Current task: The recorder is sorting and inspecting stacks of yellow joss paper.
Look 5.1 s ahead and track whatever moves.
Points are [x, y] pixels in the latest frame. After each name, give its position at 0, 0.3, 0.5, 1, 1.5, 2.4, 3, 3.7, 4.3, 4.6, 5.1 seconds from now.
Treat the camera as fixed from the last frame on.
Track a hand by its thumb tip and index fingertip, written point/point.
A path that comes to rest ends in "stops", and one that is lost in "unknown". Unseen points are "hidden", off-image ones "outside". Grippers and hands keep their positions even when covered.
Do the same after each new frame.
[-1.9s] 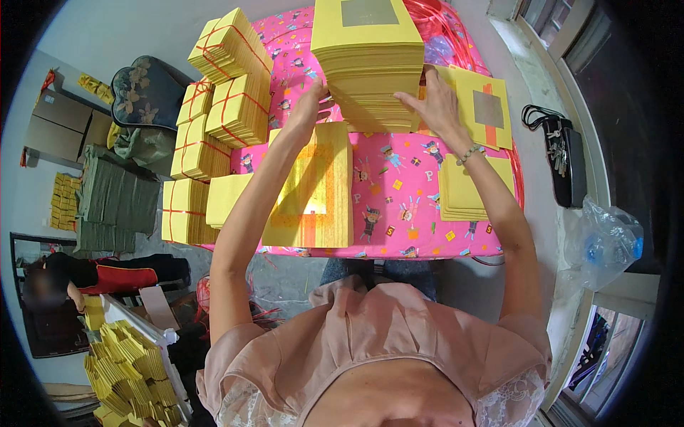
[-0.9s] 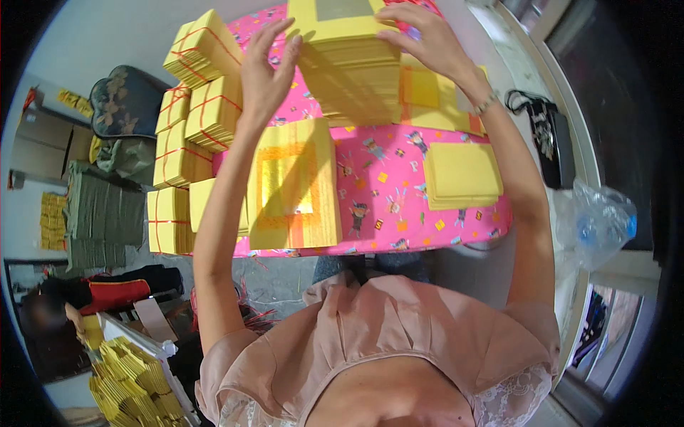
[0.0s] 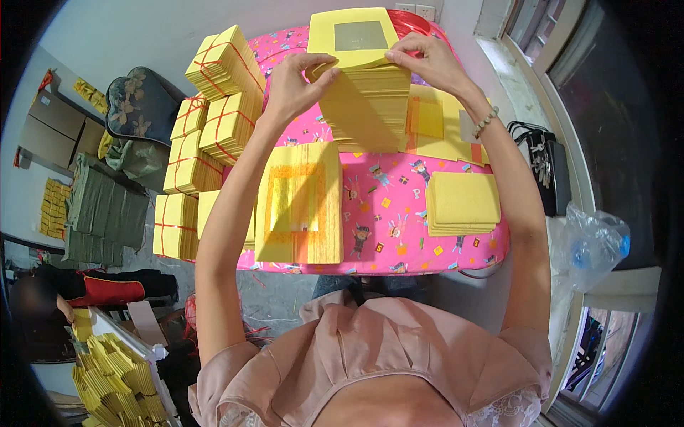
thick stack of yellow joss paper with silver foil: [358, 45] [358, 45] [358, 45] [358, 45] [355, 51] [357, 44] [356, 39] [362, 54] [421, 74] [413, 193] [398, 254]
left hand: [334, 71]/[329, 59] [335, 76]/[330, 63] [332, 83]/[331, 67] [330, 83]/[330, 67] [293, 82]/[317, 88] [290, 66]/[314, 76] [292, 61]/[299, 78] [326, 26]/[336, 35] [372, 39]/[374, 43] [376, 246]/[360, 197] [370, 285]/[366, 256]
right hand: [389, 54]/[392, 55] [392, 62]/[395, 62] [390, 65]/[395, 67] [395, 83]/[393, 64] [392, 97]/[395, 47] [390, 78]/[401, 42] [391, 69]/[401, 35] [408, 40]/[402, 31] [471, 51]/[446, 50] [457, 207]/[444, 180] [428, 262]/[424, 239]

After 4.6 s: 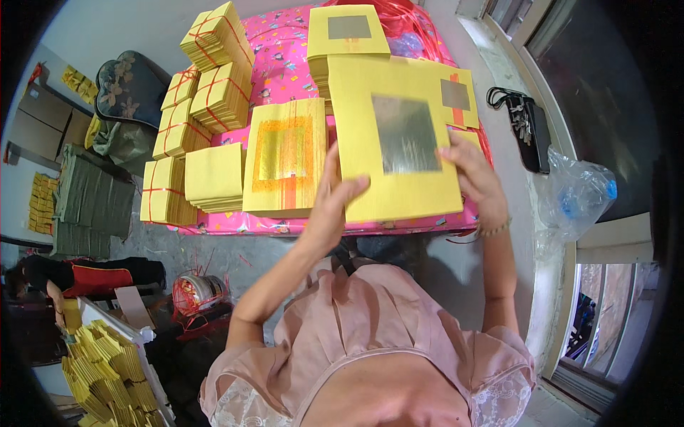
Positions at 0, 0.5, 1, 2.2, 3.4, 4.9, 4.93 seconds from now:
thick stack of yellow joss paper with silver foil: [398, 137] [385, 208] [380, 189] [373, 165] stops
left hand: [364, 179]/[347, 142] [359, 238]/[354, 213] [352, 218]/[349, 213] [376, 220]/[375, 194] [379, 214]/[378, 193] [384, 220]/[387, 190] [383, 219]/[386, 189]
right hand: [441, 148]/[426, 129] [416, 214]/[410, 194] [412, 212]/[408, 201] [401, 213]/[399, 193] [402, 203]/[402, 200] [421, 214]/[417, 190] [421, 215]/[418, 192]

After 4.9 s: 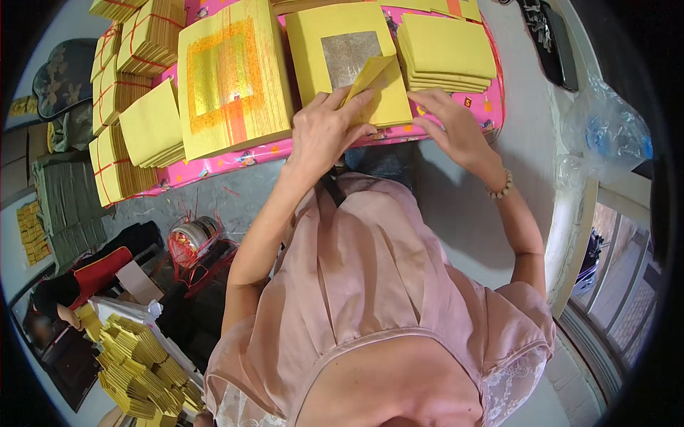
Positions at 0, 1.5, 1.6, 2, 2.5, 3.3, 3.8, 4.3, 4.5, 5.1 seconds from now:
thin bunch of yellow joss paper sheets: [356, 60] [357, 61] [357, 61] [357, 61] [356, 61] [350, 50] [377, 70] [383, 88] [391, 83] [394, 81]
left hand: [371, 131]/[370, 93] [372, 128]/[371, 89] [371, 129]/[371, 89] [373, 129]/[371, 88] [371, 130]/[371, 89] [343, 110]/[357, 73] [356, 105]/[357, 76] [368, 93]/[343, 57] [358, 77]/[358, 57] [352, 70]/[366, 61]
right hand: [419, 123]/[413, 94] [427, 105]/[414, 99] [427, 105]/[414, 99] [427, 105]/[416, 97] [424, 103]/[413, 97] [407, 84]/[408, 57] [400, 102]/[383, 38] [394, 91]/[385, 63] [404, 76]/[394, 62] [410, 69]/[404, 53]

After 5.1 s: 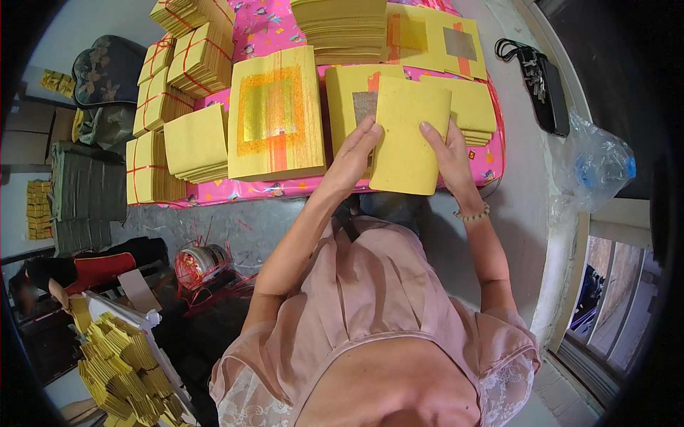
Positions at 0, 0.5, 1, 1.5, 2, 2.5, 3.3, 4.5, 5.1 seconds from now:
thin bunch of yellow joss paper sheets: [409, 135] [419, 147] [414, 151] [405, 164] [399, 163] [404, 163] [405, 171] [423, 156] [404, 128]
left hand: [377, 123]/[388, 116] [401, 154]/[394, 126] [396, 158]/[391, 135] [389, 157]/[388, 132] [385, 157]/[386, 135] [379, 165]/[379, 152] [380, 165]/[383, 157] [391, 168]/[392, 124] [379, 131]/[379, 117]
right hand: [423, 125]/[419, 111] [424, 149]/[435, 120] [426, 154]/[433, 126] [441, 133]/[434, 131] [420, 170]/[412, 166] [421, 177]/[419, 161] [425, 174]/[419, 158] [470, 147]/[465, 140] [472, 92]/[461, 90]

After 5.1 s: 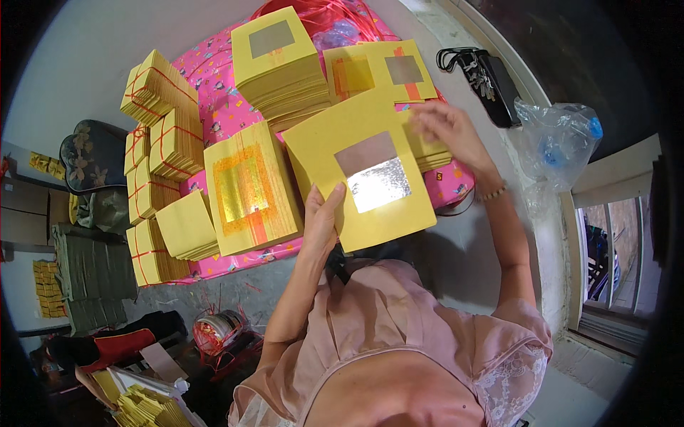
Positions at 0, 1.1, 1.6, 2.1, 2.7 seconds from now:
single yellow joss paper sheet with foil: hidden [378, 109] [355, 77] stops
left hand: [343, 184]/[341, 170] [325, 188]/[332, 179] [316, 183]/[328, 181] [333, 189]/[333, 180] [326, 187]/[316, 167]
right hand: [420, 120]/[411, 120] [419, 166]/[408, 154] [410, 225]/[400, 218] [413, 226]/[405, 221] [401, 152]/[394, 136]

